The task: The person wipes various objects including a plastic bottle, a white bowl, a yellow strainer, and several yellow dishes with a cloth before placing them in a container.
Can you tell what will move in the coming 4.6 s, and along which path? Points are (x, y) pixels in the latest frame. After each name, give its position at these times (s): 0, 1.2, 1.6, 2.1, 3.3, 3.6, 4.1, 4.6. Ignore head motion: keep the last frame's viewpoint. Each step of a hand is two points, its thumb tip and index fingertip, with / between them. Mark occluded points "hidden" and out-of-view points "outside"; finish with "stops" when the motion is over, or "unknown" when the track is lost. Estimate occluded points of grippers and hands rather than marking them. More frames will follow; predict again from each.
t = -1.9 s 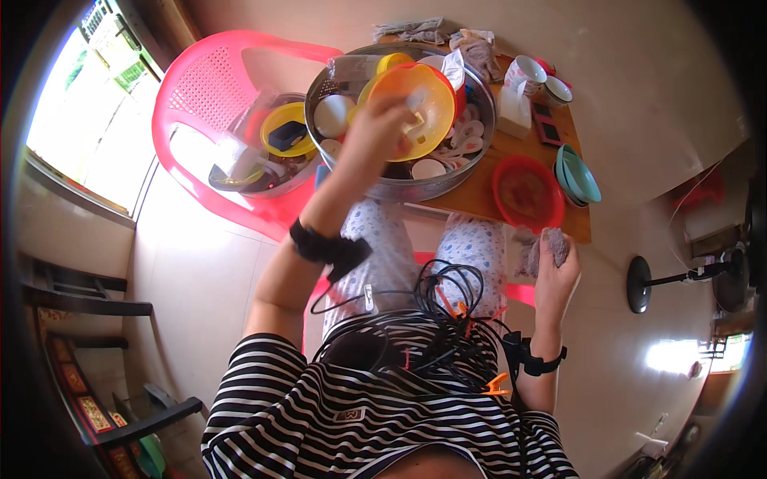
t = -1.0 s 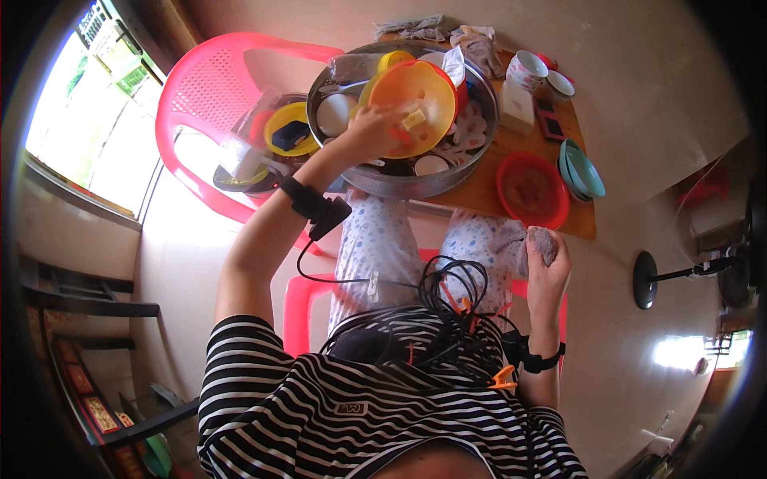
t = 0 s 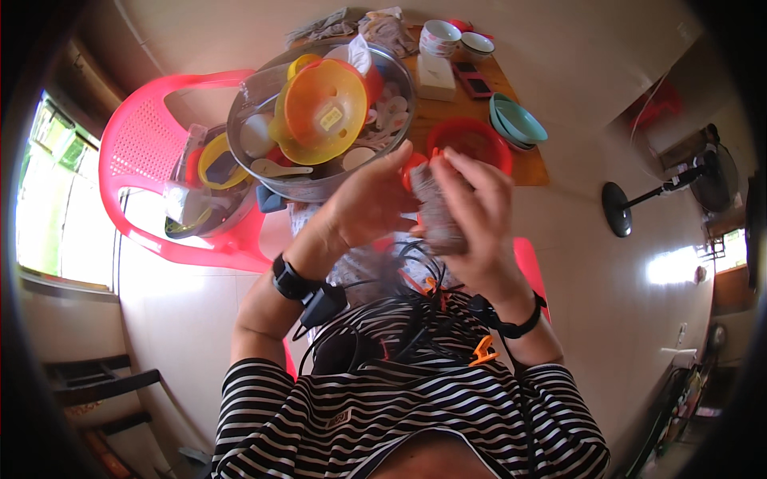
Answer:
grey cloth: (436, 213) (518, 203) (504, 197) (462, 223) (471, 209) (479, 192) (471, 196) (429, 201)
red-orange toy crab: (415, 180) (470, 187) (453, 195) (451, 184) (451, 194) (453, 223) (442, 195) (447, 172)
left hand: (400, 141)/(436, 166) (418, 161)/(447, 186) (432, 165)/(467, 171) (453, 214)/(465, 175) (451, 212)/(461, 174) (454, 229)/(466, 198) (434, 187)/(451, 176) (431, 176)/(456, 180)
right hand: (435, 217)/(443, 163) (480, 200)/(504, 168) (483, 201)/(507, 162) (468, 225)/(472, 184) (466, 225)/(465, 202) (474, 191)/(480, 174) (480, 203)/(481, 191) (451, 219)/(458, 181)

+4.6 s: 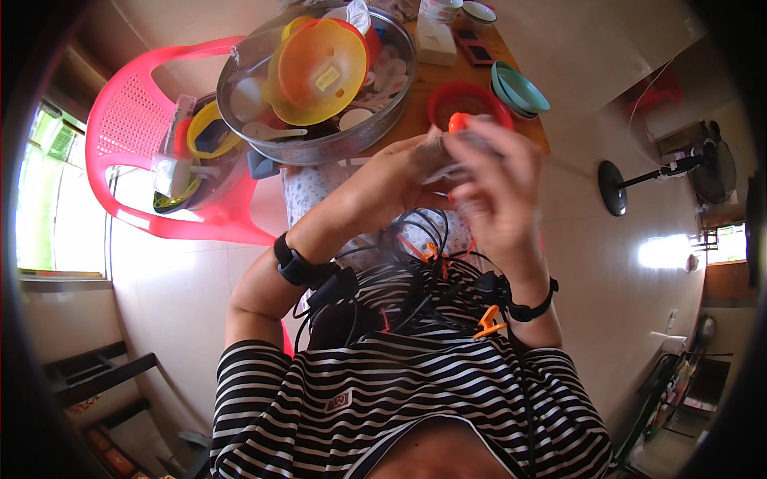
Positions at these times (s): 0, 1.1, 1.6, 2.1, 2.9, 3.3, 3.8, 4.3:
grey cloth: (439, 159) (460, 171) (461, 165) (476, 156) (487, 128) (447, 161) (495, 152) (500, 173)
red-orange toy crab: (458, 129) (226, 71) (238, 77) stops
yellow plastic strainer: (316, 73) (316, 73) (316, 73) (320, 72) (482, 154) (489, 160) (480, 191) (486, 193)
left hand: (438, 135)/(463, 142) (264, 48)/(238, 48) (266, 73)/(258, 80) (263, 58)/(249, 60) (417, 119)/(429, 115) (426, 125)/(441, 133) (442, 168)/(448, 145) (446, 170)/(451, 148)
right hand: (462, 179)/(469, 139) (478, 175)/(475, 156) (473, 176)/(472, 157) (489, 156)/(492, 141) (498, 124)/(512, 98) (452, 169)/(439, 137) (499, 139)/(523, 124) (515, 148)/(533, 148)

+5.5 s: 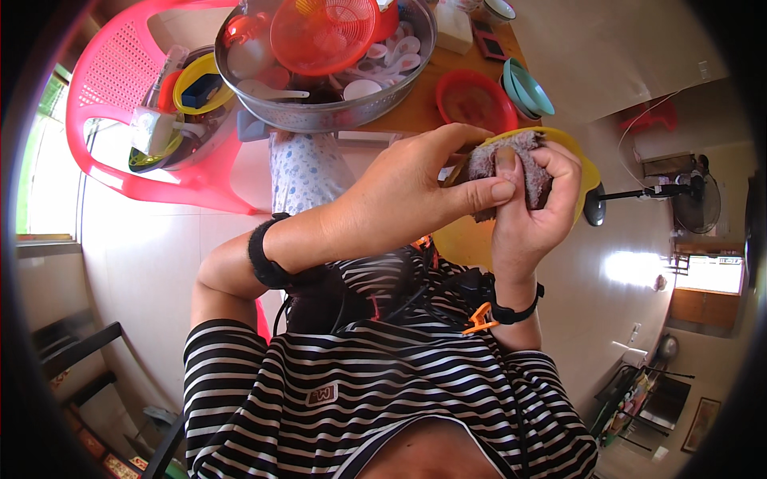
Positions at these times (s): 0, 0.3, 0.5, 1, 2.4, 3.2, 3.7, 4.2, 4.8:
grey cloth: (506, 171) (506, 173) (507, 174) (507, 175) (505, 175) (510, 176) (523, 175) (545, 160) (560, 174)
yellow plastic strainer: (509, 198) (509, 198) (510, 199) (511, 200) (511, 202) (511, 203) (492, 199) (492, 182) (491, 150)
left hand: (504, 192)/(486, 143) (505, 193)/(486, 145) (505, 195)/(487, 145) (502, 198)/(490, 146) (502, 210)/(489, 148) (494, 207)/(488, 152) (480, 191)/(481, 143) (451, 157)/(461, 128) (446, 134)/(455, 95)

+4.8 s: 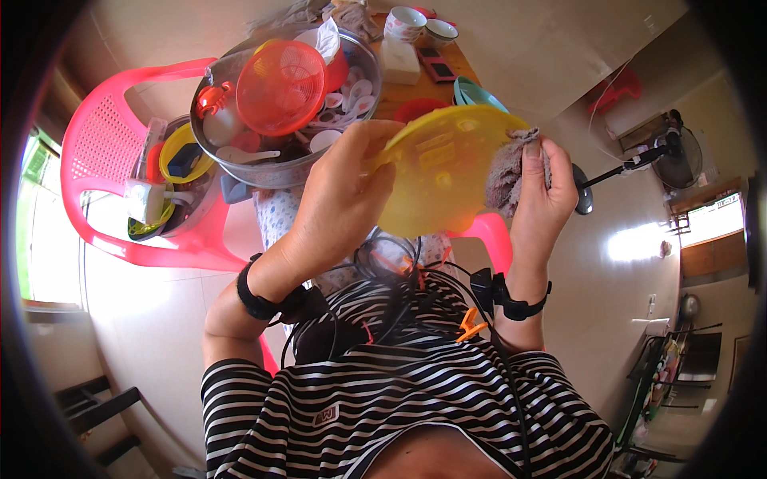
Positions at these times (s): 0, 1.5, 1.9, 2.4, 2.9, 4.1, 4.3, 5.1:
grey cloth: (511, 175) (462, 176) (458, 188) (387, 234) (512, 225) (513, 179) (512, 174) (482, 175)
yellow plastic strainer: (446, 170) (399, 110) (400, 111) (419, 128) (455, 159) (435, 170) (435, 173) (438, 200)
left hand: (393, 167)/(395, 131) (336, 110)/(353, 93) (335, 112)/(354, 99) (367, 128)/(384, 124) (359, 106)/(375, 116) (351, 115)/(388, 123) (361, 120)/(395, 132) (433, 201)/(427, 193)
right hand: (527, 146)/(529, 140) (466, 170)/(474, 147) (460, 177)/(467, 157) (388, 223)/(382, 186) (533, 172)/(511, 149) (522, 176)/(534, 132) (504, 175)/(524, 134) (483, 163)/(487, 130)

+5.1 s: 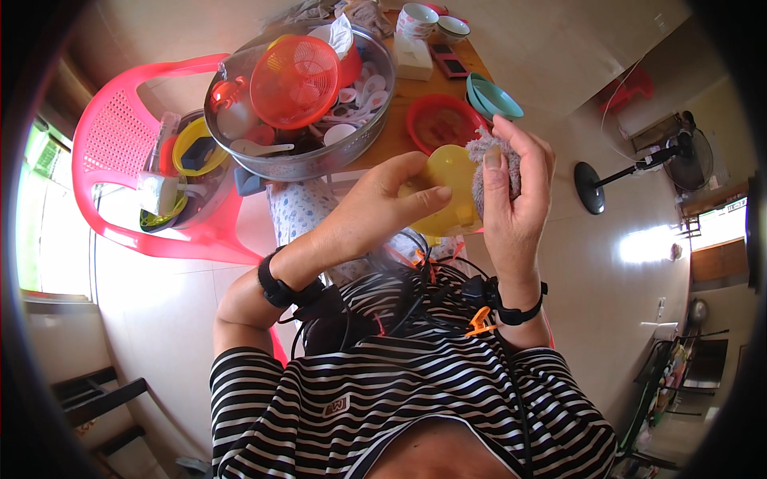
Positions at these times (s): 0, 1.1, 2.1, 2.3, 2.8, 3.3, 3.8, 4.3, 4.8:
grey cloth: (493, 166) (491, 175) (513, 166) (475, 161) (461, 170) (441, 142) (449, 139) (455, 137) (473, 106)
yellow plastic strainer: (449, 192) (446, 184) (445, 179) (440, 174) (448, 153) (410, 124) (423, 131) (292, 40) (240, 32)
left hand: (445, 192)/(439, 185) (444, 213)/(433, 192) (411, 146)/(423, 153) (393, 130)/(414, 139) (383, 128)/(409, 130) (336, 119)/(368, 98) (350, 124)/(382, 124) (216, 76)/(235, 54) (229, 47)/(226, 46)
right hand: (494, 155)/(498, 122) (460, 193)/(503, 130) (523, 157)/(530, 131) (473, 179)/(483, 143) (456, 188)/(458, 156) (432, 190)/(444, 153) (388, 205)/(375, 172) (488, 132)/(487, 126) (501, 85)/(492, 81)

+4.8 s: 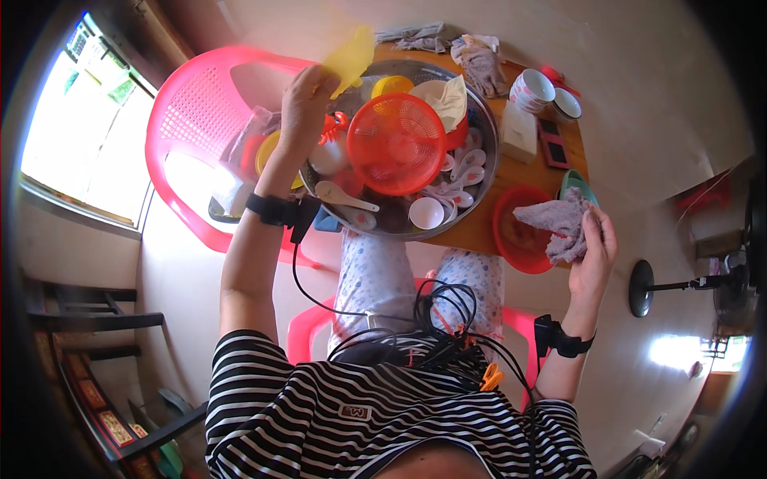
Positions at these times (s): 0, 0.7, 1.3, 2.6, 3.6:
grey cloth: (558, 224) (530, 226) (522, 228) (535, 211) (530, 226)
yellow plastic strainer: (346, 63) (388, 62) (389, 65) (395, 67) (395, 67)
left hand: (332, 79)/(329, 76) (371, 99)/(369, 79) (369, 94)/(366, 76) (526, 181)/(531, 203) (545, 197)/(551, 213)
right hand: (591, 213)/(585, 202) (549, 236)/(552, 221) (535, 245)/(528, 228) (546, 218)/(553, 211) (543, 224)/(546, 219)

